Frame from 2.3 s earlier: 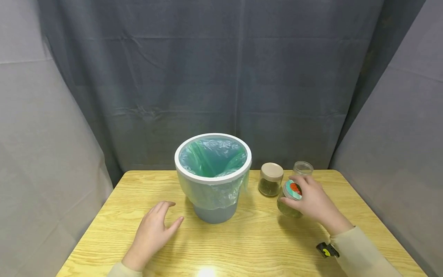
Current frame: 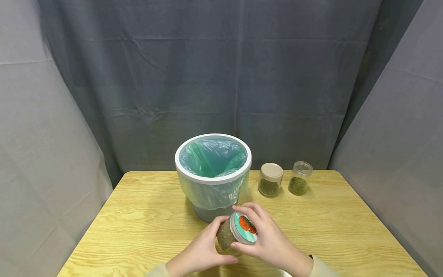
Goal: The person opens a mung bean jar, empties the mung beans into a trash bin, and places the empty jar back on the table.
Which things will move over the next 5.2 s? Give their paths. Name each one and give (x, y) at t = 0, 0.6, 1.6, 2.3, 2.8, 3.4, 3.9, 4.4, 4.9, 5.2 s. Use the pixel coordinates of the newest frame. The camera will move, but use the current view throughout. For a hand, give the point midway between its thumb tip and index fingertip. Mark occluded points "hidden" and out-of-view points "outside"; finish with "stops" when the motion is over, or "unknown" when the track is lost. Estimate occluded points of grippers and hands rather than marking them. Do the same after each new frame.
clear plastic jar of mung beans: (233, 233) (234, 233) (234, 234) (235, 234) (234, 235) (232, 241) (233, 242) (234, 237) (232, 240) (232, 243)
jar lid with tomato picture label: (245, 228) (244, 229) (246, 227) (247, 226) (245, 228) (245, 234) (245, 234) (246, 229) (245, 233) (246, 237)

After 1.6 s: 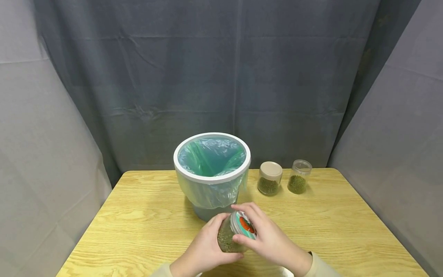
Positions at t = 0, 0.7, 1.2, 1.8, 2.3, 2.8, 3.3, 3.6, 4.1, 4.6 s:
clear plastic jar of mung beans: (233, 233) (234, 233) (233, 235) (231, 241) (232, 241) (233, 236) (231, 239) (231, 242) (232, 245) (231, 241)
jar lid with tomato picture label: (245, 226) (246, 225) (244, 228) (244, 233) (244, 233) (245, 229) (244, 232) (245, 236) (245, 240) (244, 235)
left hand: (245, 232) (244, 232) (245, 236) (243, 238) (244, 238) (243, 238) (243, 240) stops
right hand: (238, 219) (239, 217) (236, 222) (236, 228) (236, 228) (241, 220) (240, 226) (239, 231) (241, 234) (246, 224)

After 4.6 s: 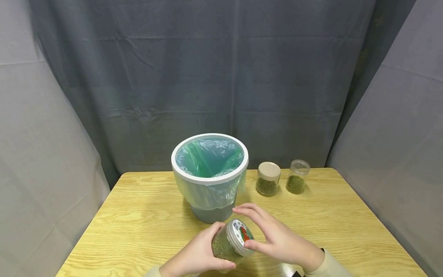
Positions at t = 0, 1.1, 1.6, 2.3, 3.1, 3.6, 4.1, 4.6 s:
right hand: (244, 224) (241, 229) (241, 234) (243, 233) (241, 230) (241, 238) (242, 243) (245, 223)

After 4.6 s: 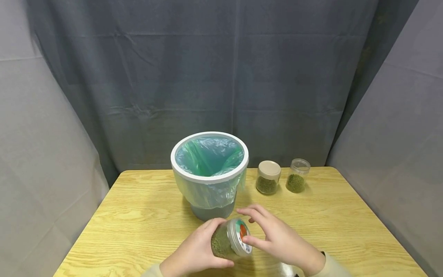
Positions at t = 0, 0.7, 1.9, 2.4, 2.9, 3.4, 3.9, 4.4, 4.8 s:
clear plastic jar of mung beans: (228, 239) (227, 241) (226, 243) (225, 242) (219, 240) (207, 234) (195, 232) (188, 228) (187, 228)
jar lid with tomato picture label: (242, 236) (242, 238) (247, 235) (252, 228) (264, 217) (278, 212) (286, 215) (290, 222) (291, 224)
left hand: (238, 238) (238, 241) (236, 243) (233, 242) (228, 241) (217, 234) (205, 231) (198, 226) (197, 225)
right hand: (244, 222) (239, 234) (245, 236) (250, 225) (262, 212) (274, 208) (281, 212) (287, 219) (288, 222)

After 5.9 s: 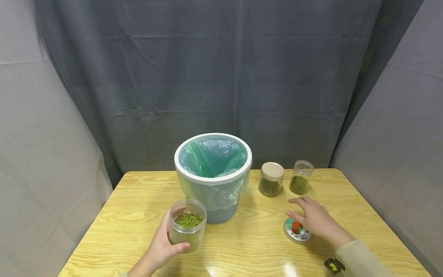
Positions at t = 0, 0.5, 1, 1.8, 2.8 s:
clear plastic jar of mung beans: (187, 225) (181, 217) (176, 205) (165, 188) (163, 184)
left hand: (197, 220) (188, 212) (183, 199) (171, 183) (167, 180)
right hand: (290, 205) (287, 183) (281, 167) (264, 148) (250, 143)

